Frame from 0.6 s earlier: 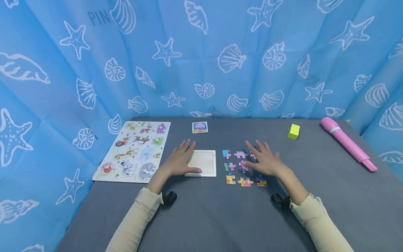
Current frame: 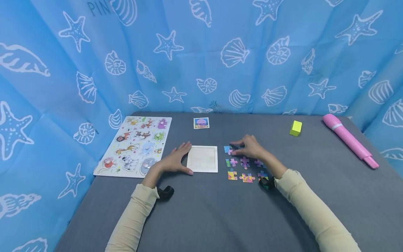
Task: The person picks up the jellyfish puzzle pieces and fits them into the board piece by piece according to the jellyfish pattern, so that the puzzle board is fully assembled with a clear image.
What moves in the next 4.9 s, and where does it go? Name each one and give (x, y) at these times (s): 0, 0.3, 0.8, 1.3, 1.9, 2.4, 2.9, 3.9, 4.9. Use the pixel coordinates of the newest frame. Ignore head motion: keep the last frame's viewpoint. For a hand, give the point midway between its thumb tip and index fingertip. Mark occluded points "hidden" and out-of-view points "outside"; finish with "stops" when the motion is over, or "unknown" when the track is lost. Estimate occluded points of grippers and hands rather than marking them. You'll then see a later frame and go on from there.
blue and pink corner puzzle piece: (229, 150) (229, 149) (211, 150) (194, 152) stops
pink jellyfish-head puzzle piece: (243, 151) (243, 151) (243, 151) (243, 151) (243, 151) (242, 151) (242, 151) (224, 145) (200, 151)
right hand: (235, 148) (233, 148) (217, 149) (200, 152) (200, 150) (230, 141) (250, 148) (230, 146) (207, 151)

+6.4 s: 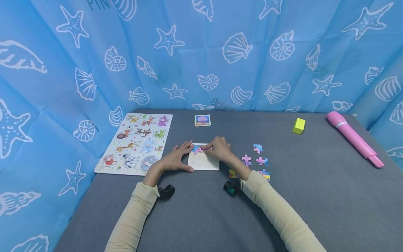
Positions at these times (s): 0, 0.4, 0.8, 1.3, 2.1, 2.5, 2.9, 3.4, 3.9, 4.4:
mostly blue corner puzzle piece: (258, 148) (258, 148) (258, 148) (258, 148) (258, 148) (258, 148) (252, 145) (216, 147) (213, 148) (212, 148)
right hand: (207, 149) (206, 149) (212, 145) (261, 140) (265, 148) (265, 149) (258, 144) (222, 146) (217, 148) (215, 150)

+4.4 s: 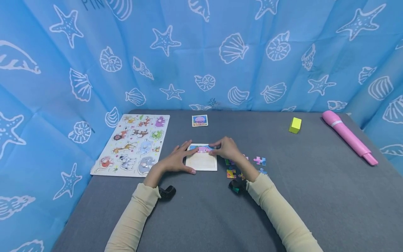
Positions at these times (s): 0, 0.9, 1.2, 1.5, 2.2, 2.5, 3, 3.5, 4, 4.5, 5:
green and pink edge puzzle piece: (229, 162) (229, 162) (229, 162) (229, 162) (229, 162) (229, 162) (231, 161) (230, 160) (222, 157) (195, 158) (194, 156)
right hand: (213, 150) (213, 151) (213, 150) (214, 149) (239, 152) (239, 156) (238, 159) (237, 160) (228, 157) (200, 156) (200, 155)

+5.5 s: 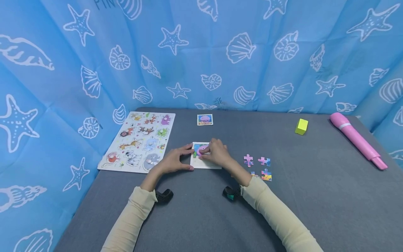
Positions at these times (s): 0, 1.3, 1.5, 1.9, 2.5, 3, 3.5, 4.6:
pink cross-shaped puzzle piece: (248, 160) (248, 160) (248, 160) (248, 160) (248, 160) (248, 159) (236, 151) (204, 153)
right hand: (204, 154) (225, 147) (242, 146) (258, 155) (256, 161) (255, 160) (244, 153) (210, 153)

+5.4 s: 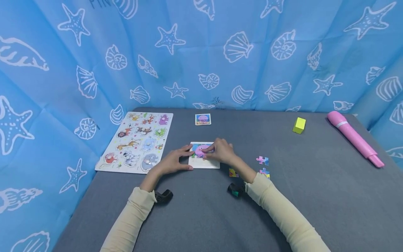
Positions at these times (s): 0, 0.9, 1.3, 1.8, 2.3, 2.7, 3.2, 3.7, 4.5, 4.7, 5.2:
pink and blue edge puzzle piece: (263, 160) (263, 160) (263, 160) (264, 155) (231, 147) (213, 153) stops
right hand: (207, 154) (265, 152) (269, 160) (270, 158) (238, 149) (218, 154) (217, 153) (215, 154) (229, 159) (239, 169) (241, 173)

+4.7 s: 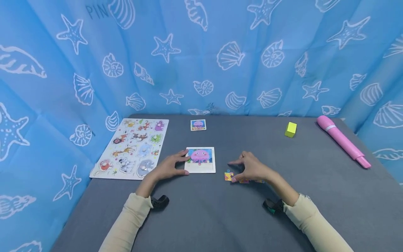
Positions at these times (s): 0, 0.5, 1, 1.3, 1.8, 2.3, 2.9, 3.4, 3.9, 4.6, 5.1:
yellow corner puzzle piece: (229, 176) (229, 176) (229, 177) (227, 177) (196, 167) (191, 166) stops
yellow and pink edge puzzle piece: (244, 181) (244, 181) (244, 181) (244, 181) (244, 181) (244, 181) (244, 181) (244, 181) (244, 181) (244, 179) (236, 171)
right hand: (234, 172) (237, 176) (235, 178) (233, 178) (203, 168) (195, 165) (196, 164) (232, 161) (252, 175) (251, 178) (243, 171)

